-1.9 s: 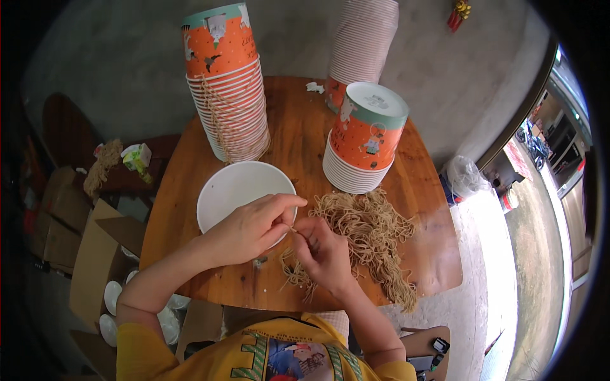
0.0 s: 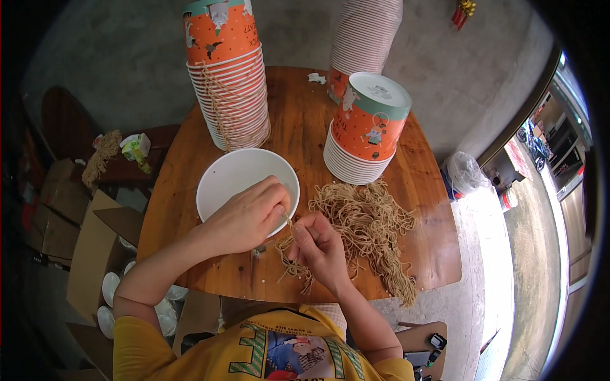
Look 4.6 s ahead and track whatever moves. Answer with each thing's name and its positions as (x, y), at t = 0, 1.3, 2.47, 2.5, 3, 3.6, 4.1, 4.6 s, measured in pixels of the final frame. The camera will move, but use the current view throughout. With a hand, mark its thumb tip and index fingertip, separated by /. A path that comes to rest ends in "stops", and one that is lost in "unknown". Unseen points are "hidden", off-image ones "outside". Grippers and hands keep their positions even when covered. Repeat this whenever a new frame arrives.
orange Halloween paper bucket: (247, 190) (245, 190) (242, 190) (242, 189) (241, 186) (231, 181) (223, 204) (218, 199)
strand of tan twine: (289, 223) (289, 234) (241, 262) (240, 263) (268, 278) (252, 252) (263, 207) (226, 211)
left hand: (281, 209)/(280, 208) (269, 230)/(268, 218) (244, 233)/(245, 235) (243, 231)/(244, 234) (228, 221)/(223, 224) (263, 221)/(252, 195) (183, 201)/(177, 202) (281, 244)/(279, 230)
right hand: (297, 226)/(295, 231) (289, 244)/(282, 248) (246, 290)/(250, 287) (245, 292)/(249, 289) (242, 296)/(243, 291) (381, 306)/(363, 314) (328, 224)/(327, 221) (290, 245)/(291, 239)

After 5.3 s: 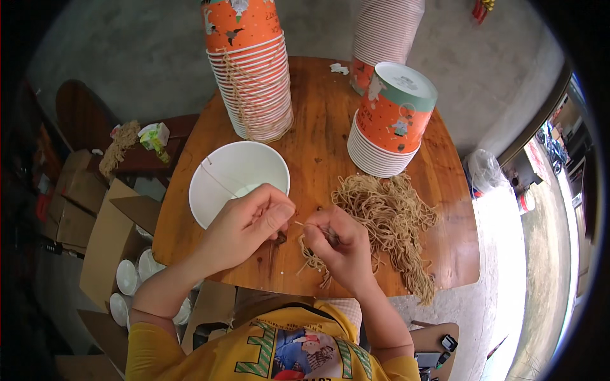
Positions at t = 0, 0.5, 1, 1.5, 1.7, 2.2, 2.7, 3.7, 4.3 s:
strand of tan twine: (231, 192) (228, 189) (277, 212) (239, 187) (238, 186) (239, 189) (286, 199) (234, 183) (237, 182)
left hand: (288, 210)/(287, 213) (295, 222)/(288, 231) (269, 224)/(262, 214) (260, 229)/(272, 206) (262, 229)/(274, 206) (269, 226)/(280, 211) (268, 204)/(265, 204) (287, 203)/(289, 203) (288, 200)/(289, 196)
right hand: (307, 231)/(308, 228) (305, 232)/(305, 223) (302, 232)/(304, 225) (282, 224)/(289, 219) (282, 223)/(290, 218) (282, 223)/(288, 217) (293, 222)/(297, 212) (309, 201)/(302, 188) (286, 200)/(281, 194)

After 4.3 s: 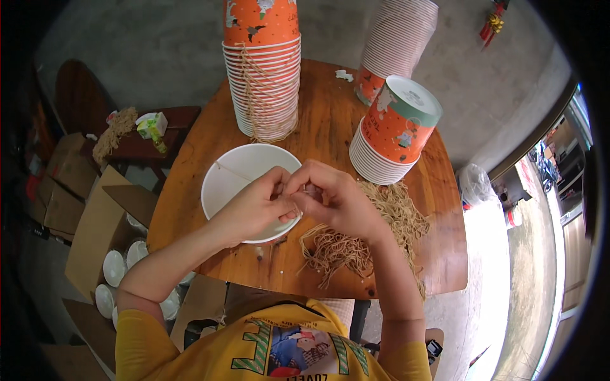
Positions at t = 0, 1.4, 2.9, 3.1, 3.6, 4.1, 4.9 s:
orange Halloween paper bucket: (252, 190) (262, 184) (261, 188) (263, 186) (265, 184) (262, 179) (264, 179)
strand of tan twine: (248, 179) (271, 173) (258, 170) stops
left hand: (295, 200)/(296, 197) (306, 215)/(307, 211) (302, 200)/(304, 187) (302, 205)/(307, 185) (301, 208)/(306, 186) (297, 204)/(313, 184) (298, 204)/(296, 198)
right hand: (296, 200)/(292, 194) (319, 212)/(322, 209) (316, 215)/(313, 200) (316, 212)/(319, 200) (311, 211)/(315, 201) (311, 205)/(314, 198) (311, 211)/(316, 205)

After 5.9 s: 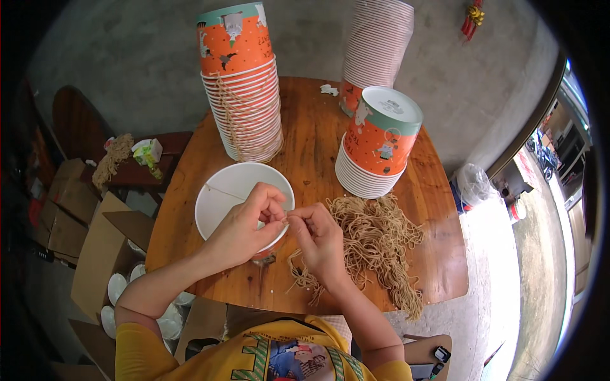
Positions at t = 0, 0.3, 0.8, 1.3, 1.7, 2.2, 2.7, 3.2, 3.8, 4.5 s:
orange Halloween paper bucket: (244, 205) (244, 205) (243, 205) (244, 208) (257, 212) (247, 210) (231, 212) (222, 212) stops
left hand: (282, 224)/(280, 203) (284, 221)/(282, 200) (285, 223)/(286, 203) (274, 224)/(276, 219) (270, 223)/(271, 221) (269, 223)/(270, 220) (269, 224)/(265, 220) (261, 242)/(258, 232) (252, 249)/(254, 245) (230, 249)/(227, 238)
right hand: (292, 222)/(296, 217) (295, 226)/(299, 216) (296, 224)/(298, 220) (296, 226)/(297, 222) (292, 229)/(295, 223) (297, 230)/(298, 224) (289, 246)/(290, 239) (292, 254)/(296, 243) (269, 262)/(271, 248) (260, 264)/(264, 258)

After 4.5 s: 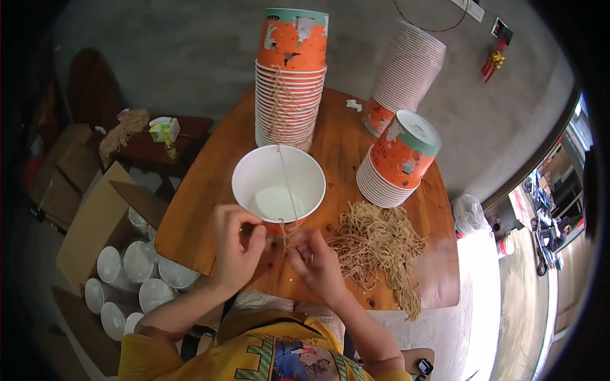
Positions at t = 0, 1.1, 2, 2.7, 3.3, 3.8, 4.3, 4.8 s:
orange Halloween paper bucket: (278, 189) (301, 190) (314, 194) (298, 183) (286, 156) (307, 62) outside outside
strand of tan twine: (290, 193) (303, 194) (320, 203) (312, 188) hidden hidden (343, 53) (347, 29)
left hand: (263, 232)/(263, 221) (267, 224)/(267, 224) (384, 293)/(395, 283) (245, 247)/(280, 253) (229, 232)/(220, 137) (280, 91)/(230, 33) outside outside
right hand: (288, 251)/(294, 245) (283, 271)/(277, 263) (254, 299)/(251, 276) (328, 226)/(324, 214) (353, 163)/(348, 166) (353, 125)/(334, 125) (342, 54)/(347, 41) (357, 36)/(358, 36)

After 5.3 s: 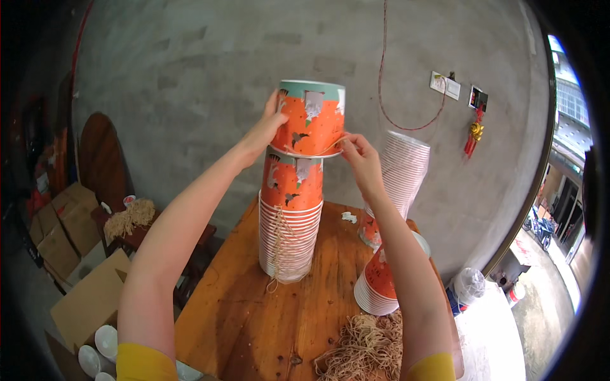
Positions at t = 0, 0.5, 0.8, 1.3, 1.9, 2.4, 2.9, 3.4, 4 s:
orange Halloween paper bucket: (309, 119) (302, 142) (299, 161) (299, 173) stops
orange Halloween paper bucket: (386, 268) (386, 268) (386, 268) (386, 268) (398, 264) (404, 251) (402, 305) (335, 325) (300, 326)
strand of tan twine: (331, 146) (322, 167) (319, 185) (316, 200) hidden hidden hidden hidden hidden
left hand: (296, 113)/(276, 93) (281, 145)/(271, 125) (281, 166)/(270, 141) (278, 184)/(269, 160) (347, 312)/(358, 289) (364, 312)/(374, 287) (356, 305)/(366, 287) (296, 348)/(303, 336) (296, 338)/(298, 332)
right hand: (345, 141)/(341, 142) (332, 161)/(329, 163) (329, 178)/(326, 180) (328, 194)/(325, 195) (394, 268)/(399, 243) (409, 244)/(411, 228) (407, 344)/(428, 318) (349, 364)/(359, 348) (351, 364)/(352, 359)

